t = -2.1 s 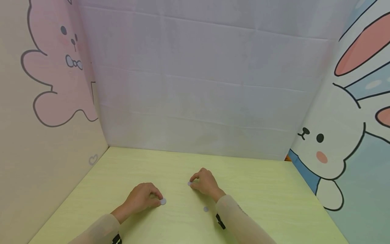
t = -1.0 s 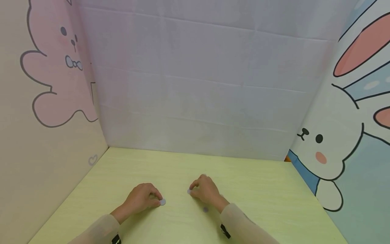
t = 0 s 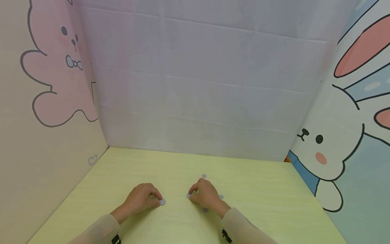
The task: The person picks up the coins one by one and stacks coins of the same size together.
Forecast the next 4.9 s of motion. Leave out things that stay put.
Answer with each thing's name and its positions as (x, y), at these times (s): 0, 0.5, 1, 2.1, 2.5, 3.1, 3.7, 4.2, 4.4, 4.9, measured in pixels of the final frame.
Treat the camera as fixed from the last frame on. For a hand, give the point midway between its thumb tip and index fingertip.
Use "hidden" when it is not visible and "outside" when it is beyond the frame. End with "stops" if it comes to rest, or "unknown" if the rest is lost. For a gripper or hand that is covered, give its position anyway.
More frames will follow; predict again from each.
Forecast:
left hand: (160, 203) (160, 203) (160, 203) (160, 203) (160, 202) (160, 201) (166, 199) (173, 201) (175, 202) (180, 202)

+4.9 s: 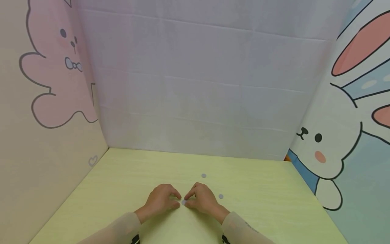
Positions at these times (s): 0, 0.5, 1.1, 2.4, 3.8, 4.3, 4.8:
right hand: (184, 203) (184, 203) (184, 203) (191, 203) (207, 180) (205, 180) (204, 178)

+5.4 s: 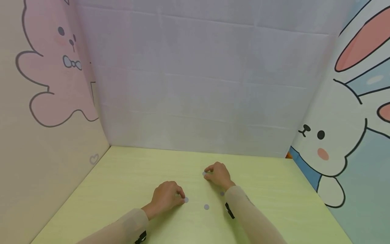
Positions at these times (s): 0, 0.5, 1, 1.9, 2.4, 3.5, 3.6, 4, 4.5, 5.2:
medium silver coin: (205, 174) (204, 175) (204, 175) (205, 179) (203, 186) (197, 197) (196, 197) (192, 199) (187, 200) (186, 200)
right hand: (203, 174) (203, 174) (203, 175) (205, 180) (203, 187) (197, 197) (196, 197) (192, 199) (188, 200) (186, 201)

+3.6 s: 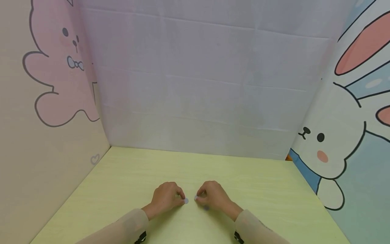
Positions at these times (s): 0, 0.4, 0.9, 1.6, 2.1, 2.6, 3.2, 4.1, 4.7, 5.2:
medium silver coin: (196, 198) (192, 199) (187, 200) stops
right hand: (196, 198) (192, 199) (188, 201) stops

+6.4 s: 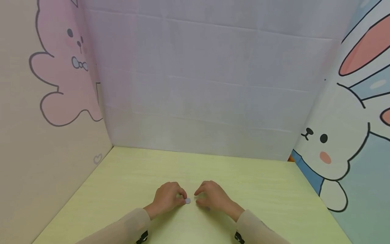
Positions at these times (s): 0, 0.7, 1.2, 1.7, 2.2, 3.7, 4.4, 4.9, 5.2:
right hand: (195, 200) (210, 203) (210, 208) (208, 209) (207, 209) (208, 204) stops

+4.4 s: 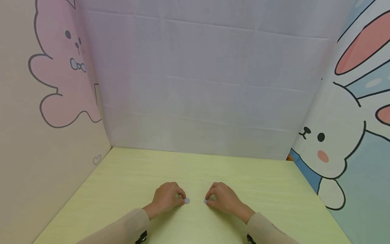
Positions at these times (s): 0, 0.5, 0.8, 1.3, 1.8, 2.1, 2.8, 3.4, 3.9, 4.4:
left hand: (185, 202) (185, 202) (185, 202) (185, 201) (192, 200) (197, 200) (202, 201) stops
right hand: (205, 201) (205, 202) (205, 201) (206, 202) (206, 202) (206, 201) (206, 202) (206, 202) (206, 201) (212, 195)

